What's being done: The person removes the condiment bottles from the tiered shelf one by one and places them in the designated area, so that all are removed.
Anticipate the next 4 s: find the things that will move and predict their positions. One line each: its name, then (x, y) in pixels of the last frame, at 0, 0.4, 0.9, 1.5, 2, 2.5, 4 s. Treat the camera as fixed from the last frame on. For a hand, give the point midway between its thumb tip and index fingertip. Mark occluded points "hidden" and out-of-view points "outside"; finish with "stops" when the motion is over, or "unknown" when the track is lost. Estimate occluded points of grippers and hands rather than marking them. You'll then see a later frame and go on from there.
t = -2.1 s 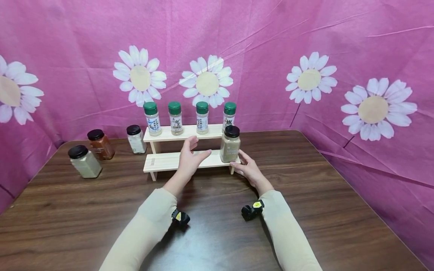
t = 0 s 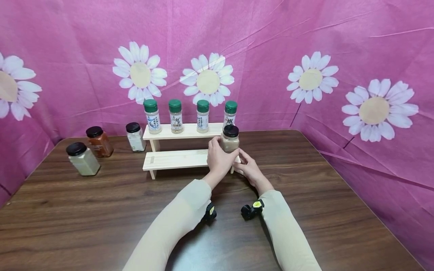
black-lidded square jar of beige powder: (230, 143) (223, 143) (209, 143) (183, 144) (161, 144) (135, 142) (120, 151)
left hand: (234, 143) (228, 144) (213, 145) (187, 145) (165, 147) (138, 146) (118, 149)

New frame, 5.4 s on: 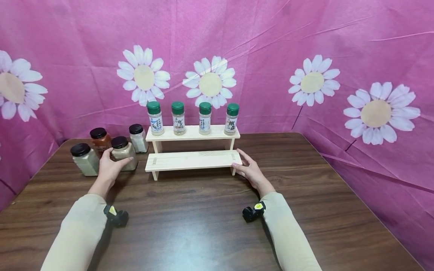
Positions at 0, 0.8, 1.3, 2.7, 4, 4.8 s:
green-capped shaker with blue and white label: (155, 119) (155, 119) (155, 119) (155, 119) (134, 138) (102, 158)
left hand: (123, 153) (115, 131) (130, 115) (156, 117) (134, 138) (101, 159)

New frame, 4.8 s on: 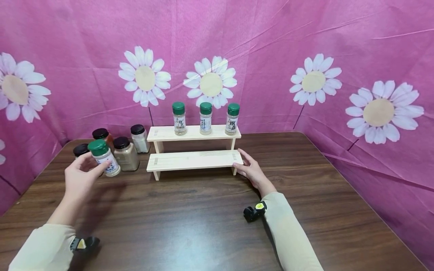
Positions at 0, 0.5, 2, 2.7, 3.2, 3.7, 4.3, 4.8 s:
green-capped shaker with blue and white label: (104, 158) (88, 167) (69, 181) stops
left hand: (103, 159) (87, 169) (70, 184) (68, 183) (66, 176) (63, 156) (79, 136) (116, 122)

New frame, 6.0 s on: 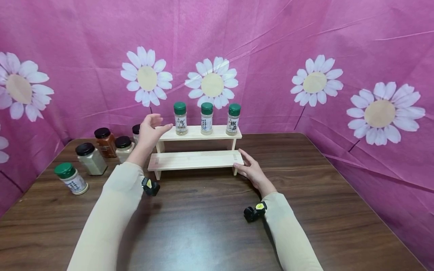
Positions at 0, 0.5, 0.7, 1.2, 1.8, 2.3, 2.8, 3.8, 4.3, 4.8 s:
green-capped shaker with black calligraphy label: (180, 119) (180, 119) (181, 119) (180, 120) (174, 122) (165, 130) (156, 140) (124, 159) (119, 168) (117, 172)
left hand: (168, 119) (181, 117) (183, 116) (183, 115) (177, 119) (168, 125) (158, 136) (124, 158) (119, 166) (118, 171)

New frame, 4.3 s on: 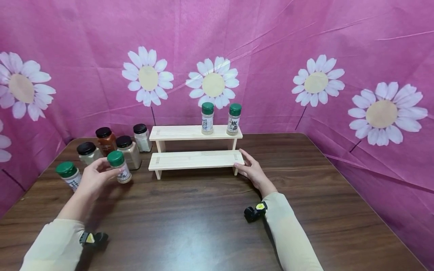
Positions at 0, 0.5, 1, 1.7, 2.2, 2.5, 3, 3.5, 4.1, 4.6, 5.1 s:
left hand: (120, 165) (119, 170) (117, 171) (115, 169) (113, 158) (113, 149) (128, 128) (148, 123) (173, 121) (191, 119) (206, 116)

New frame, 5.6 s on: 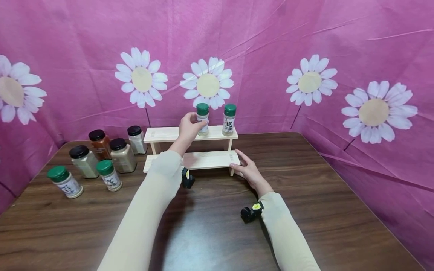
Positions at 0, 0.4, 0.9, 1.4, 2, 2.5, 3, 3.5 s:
green-capped shaker with white text label: (203, 120) (202, 121) (199, 122) (192, 128) (185, 141) (165, 152) (146, 164) (124, 170)
left hand: (207, 117) (207, 119) (204, 121) (196, 125) (188, 139) (168, 150) (148, 162) (125, 169)

